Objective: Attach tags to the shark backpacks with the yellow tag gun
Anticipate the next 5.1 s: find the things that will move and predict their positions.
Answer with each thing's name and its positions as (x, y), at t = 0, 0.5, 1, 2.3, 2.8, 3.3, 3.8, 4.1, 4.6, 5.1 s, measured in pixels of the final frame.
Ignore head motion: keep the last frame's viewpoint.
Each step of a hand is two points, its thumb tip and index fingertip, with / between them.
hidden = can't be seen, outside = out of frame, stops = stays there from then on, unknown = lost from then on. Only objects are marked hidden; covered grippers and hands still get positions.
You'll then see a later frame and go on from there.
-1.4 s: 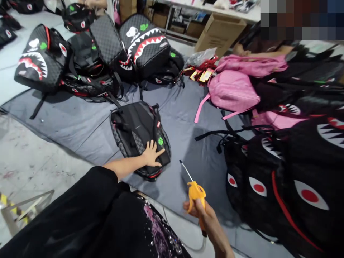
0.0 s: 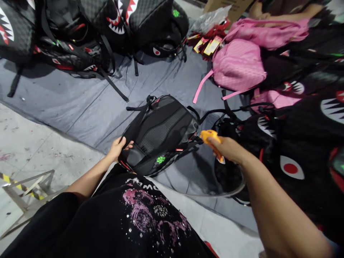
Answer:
yellow tag gun: (211, 138) (181, 122) (169, 128) (227, 166) (218, 162) (162, 191) (154, 176) (159, 177) (162, 170) (161, 178)
black checkered shark backpack: (161, 135) (156, 134) (160, 133) (162, 133) (162, 133) (161, 133) (164, 131) (165, 131) (167, 130) (165, 128)
left hand: (127, 136)/(131, 138) (120, 134)/(130, 142) (137, 141)/(132, 132) (149, 148)/(152, 151) (166, 167)/(166, 153) (132, 134)/(133, 137) (141, 132)/(149, 143) (139, 129)/(148, 141) (137, 127)/(146, 135) (136, 125)/(146, 134)
right hand: (203, 141)/(207, 150) (172, 134)/(175, 140) (170, 132)/(175, 139) (221, 169)/(229, 182) (209, 168)/(215, 171) (160, 194)/(162, 198) (150, 177)/(153, 179) (156, 179)/(158, 182) (159, 172)/(160, 175) (156, 180)/(158, 184)

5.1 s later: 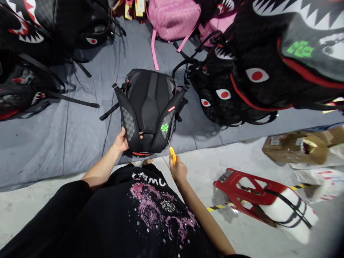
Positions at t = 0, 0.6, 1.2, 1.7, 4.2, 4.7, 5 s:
yellow tag gun: (173, 154) (177, 170) (160, 164) (163, 152) hidden (178, 159) (178, 138)
black checkered shark backpack: (148, 111) (149, 109) (148, 112) (154, 101) (172, 116) (154, 116) (161, 112)
left hand: (123, 126)/(136, 128) (126, 125)/(139, 126) (146, 151)/(152, 136) (155, 123)/(162, 106) (177, 112)/(164, 122) (156, 100)/(149, 112) (164, 97)/(153, 109)
right hand: (170, 158)/(174, 159) (173, 174)/(175, 175) (160, 169)/(161, 168) (162, 154)/(160, 153) (183, 119)/(185, 119) (180, 152)/(187, 159) (180, 134)/(177, 142)

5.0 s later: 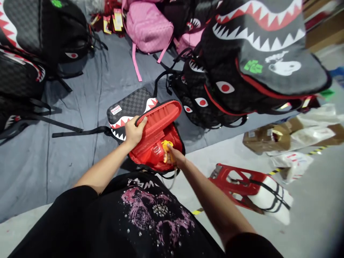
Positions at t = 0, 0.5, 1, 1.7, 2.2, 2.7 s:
yellow tag gun: (167, 148) (162, 146) (161, 146) (172, 150) (182, 152) (196, 169)
black checkered shark backpack: (146, 129) (153, 122) (153, 123) (147, 124) (142, 125) (145, 126)
left hand: (147, 116)/(138, 127) (147, 106)/(138, 116) (146, 105)/(137, 115) (147, 110)/(137, 120) (146, 112)/(138, 121) (153, 136)/(150, 139)
right hand: (169, 144)/(167, 152) (162, 144)/(157, 150) (161, 144)/(157, 151) unknown

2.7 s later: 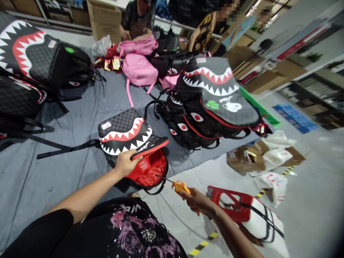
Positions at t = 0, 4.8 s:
yellow tag gun: (181, 188) (174, 175)
black checkered shark backpack: (133, 147) (180, 125)
left hand: (141, 156)/(138, 159) (143, 113)/(137, 104)
right hand: (177, 189)/(183, 195) (174, 178)/(173, 178)

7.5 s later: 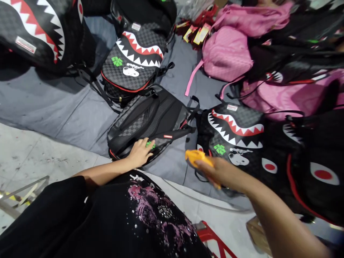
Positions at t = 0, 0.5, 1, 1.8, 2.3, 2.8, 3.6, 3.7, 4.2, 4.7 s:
yellow tag gun: (197, 158) (201, 153) (173, 185) (157, 172) (157, 194) (144, 177) (162, 187) (155, 186) (156, 207) (155, 190)
black checkered shark backpack: (149, 125) (154, 128) (155, 126) (155, 124) (159, 120) (156, 123) (203, 121) (172, 130) (167, 126) (167, 123)
left hand: (151, 153)/(154, 141) (158, 151)/(158, 139) unknown
right hand: (196, 156)/(201, 166) (203, 152)/(207, 156) (172, 189)/(174, 192) (154, 174)/(157, 177) (152, 195)/(153, 197) (146, 181)/(148, 183) (158, 189)/(159, 184) (151, 187)/(151, 186) (156, 208)/(147, 211) (154, 193)/(148, 193)

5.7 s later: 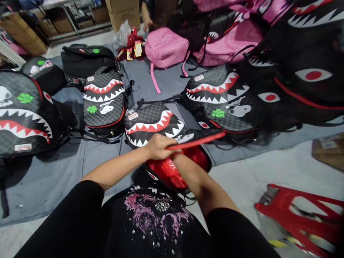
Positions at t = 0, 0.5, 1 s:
yellow tag gun: (192, 157) (191, 140) hidden
black checkered shark backpack: (164, 143) (151, 135) (147, 141)
left hand: (182, 152)/(173, 154) (154, 137)/(150, 145) (146, 134)/(143, 143)

